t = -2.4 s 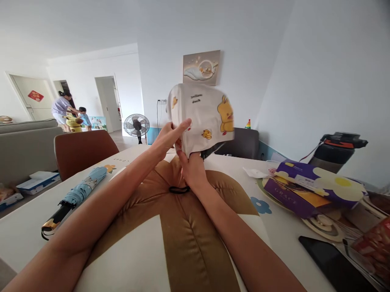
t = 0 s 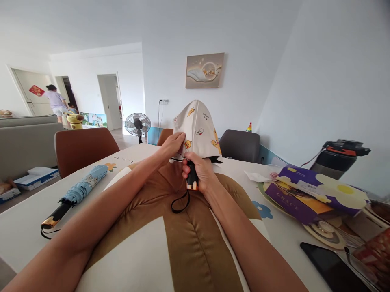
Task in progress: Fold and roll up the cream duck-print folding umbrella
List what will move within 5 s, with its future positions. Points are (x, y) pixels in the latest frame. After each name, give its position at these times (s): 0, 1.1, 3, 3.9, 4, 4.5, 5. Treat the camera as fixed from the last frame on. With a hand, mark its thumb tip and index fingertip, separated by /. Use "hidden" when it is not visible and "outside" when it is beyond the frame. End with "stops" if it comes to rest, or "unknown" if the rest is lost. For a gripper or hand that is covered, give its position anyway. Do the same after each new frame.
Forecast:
cream duck-print folding umbrella: (195, 138) (192, 152) (192, 132) (190, 135) (200, 137) (189, 142) (200, 137)
left hand: (187, 137)/(188, 138) (212, 132)/(219, 135) (181, 133)/(187, 138) (186, 130)/(183, 136) (173, 126)/(172, 137) (160, 132)/(158, 136) (171, 134)/(177, 140)
right hand: (185, 154)/(187, 156) (176, 170)/(178, 173) (184, 159)/(186, 158) (178, 158)/(180, 161) (187, 152)/(192, 157) (182, 155)/(185, 159) (201, 146)/(200, 152)

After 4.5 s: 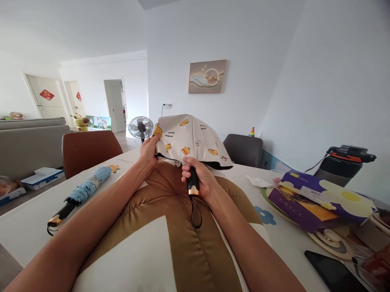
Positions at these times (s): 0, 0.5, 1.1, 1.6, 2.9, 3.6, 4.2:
cream duck-print folding umbrella: (190, 146) (201, 141) (201, 148) (206, 156) (195, 147) (190, 152) (192, 151)
left hand: (162, 135)/(160, 139) (173, 137)/(179, 144) (160, 147)/(159, 140) (194, 145)/(194, 153) (214, 146)/(215, 154) (156, 140)/(161, 141) (168, 124)/(172, 122)
right hand: (183, 158)/(187, 162) (202, 150)/(201, 155) (192, 158)/(196, 160) (191, 162)/(194, 165) (177, 171)/(181, 171) (189, 152)/(188, 164) (186, 162)/(189, 165)

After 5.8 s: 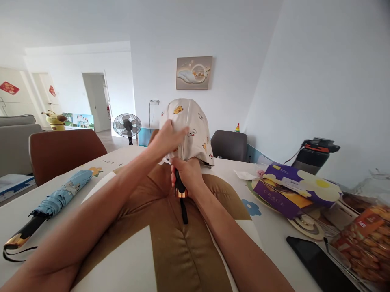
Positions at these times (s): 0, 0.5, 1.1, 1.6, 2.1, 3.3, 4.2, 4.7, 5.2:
cream duck-print folding umbrella: (186, 138) (180, 139) (173, 149) (170, 154) (164, 152) (166, 151) (164, 151) (160, 153) (158, 153)
left hand: (187, 126)/(178, 126) (181, 132)/(175, 129) (162, 126)/(162, 127) (186, 146)/(202, 142) (192, 154)/(195, 160) (141, 131)/(138, 127) (137, 125)/(132, 135) (126, 115)/(129, 124) (126, 116)/(134, 130)
right hand: (171, 161)/(174, 170) (164, 166)/(166, 173) (155, 174)/(161, 175) (152, 178)/(156, 179) unknown

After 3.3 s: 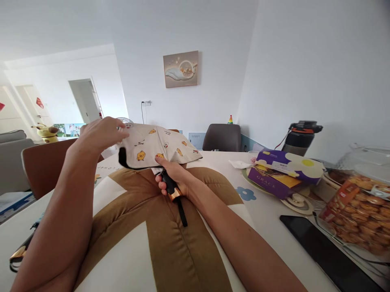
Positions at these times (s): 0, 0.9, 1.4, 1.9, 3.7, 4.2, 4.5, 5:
cream duck-print folding umbrella: (157, 150) (157, 150) (153, 152) (150, 153) (156, 150) (173, 142) (165, 141) (164, 133)
left hand: (130, 133)/(127, 129) (128, 128)/(123, 139) (114, 119)/(119, 127) (114, 120)/(124, 134) (126, 129)/(124, 133) (173, 131)/(169, 131) (162, 124)/(162, 128) (155, 114)/(161, 118)
right hand: (156, 157)/(158, 171) (152, 164)/(158, 170) (151, 167)/(158, 172) (151, 165)/(157, 172) (153, 160)/(159, 167) (156, 157)/(160, 169) (150, 161)/(154, 172) (142, 163)/(143, 169)

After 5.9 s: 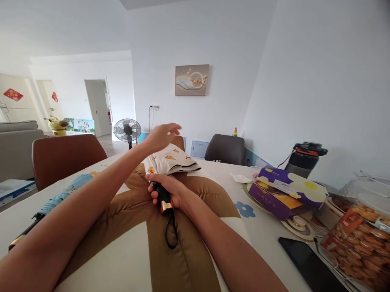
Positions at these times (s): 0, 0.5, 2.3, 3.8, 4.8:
cream duck-print folding umbrella: (163, 165) (167, 167) (170, 160) (169, 168) (161, 164)
left hand: (173, 136)/(181, 131) (186, 155)/(189, 155) (170, 148)/(163, 143) (184, 154)/(193, 152) (119, 156)/(123, 152)
right hand: (146, 176)/(149, 181) (147, 176)/(150, 181) (150, 174)/(157, 177) (150, 179)/(152, 182) unknown

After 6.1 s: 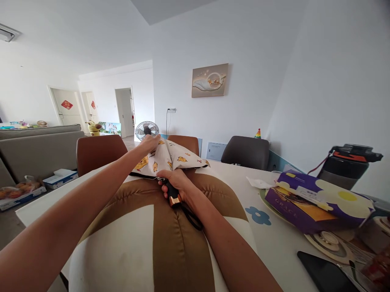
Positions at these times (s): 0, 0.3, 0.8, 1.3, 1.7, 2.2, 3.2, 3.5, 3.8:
cream duck-print folding umbrella: (166, 161) (166, 162) (167, 158) (183, 155) (177, 153) (173, 152) (166, 163) (170, 165) (171, 169)
left hand: (162, 134)/(154, 139) (151, 134)/(151, 144) (149, 136)/(149, 140) (183, 141)/(180, 145) (180, 141)/(183, 143) (171, 140)/(180, 142) unknown
right hand: (157, 174)/(160, 177) (157, 174)/(158, 177) (160, 170)/(164, 174) (167, 166)/(170, 167) (162, 166)/(166, 173) (170, 152)/(165, 155) (155, 174)/(159, 176) stops

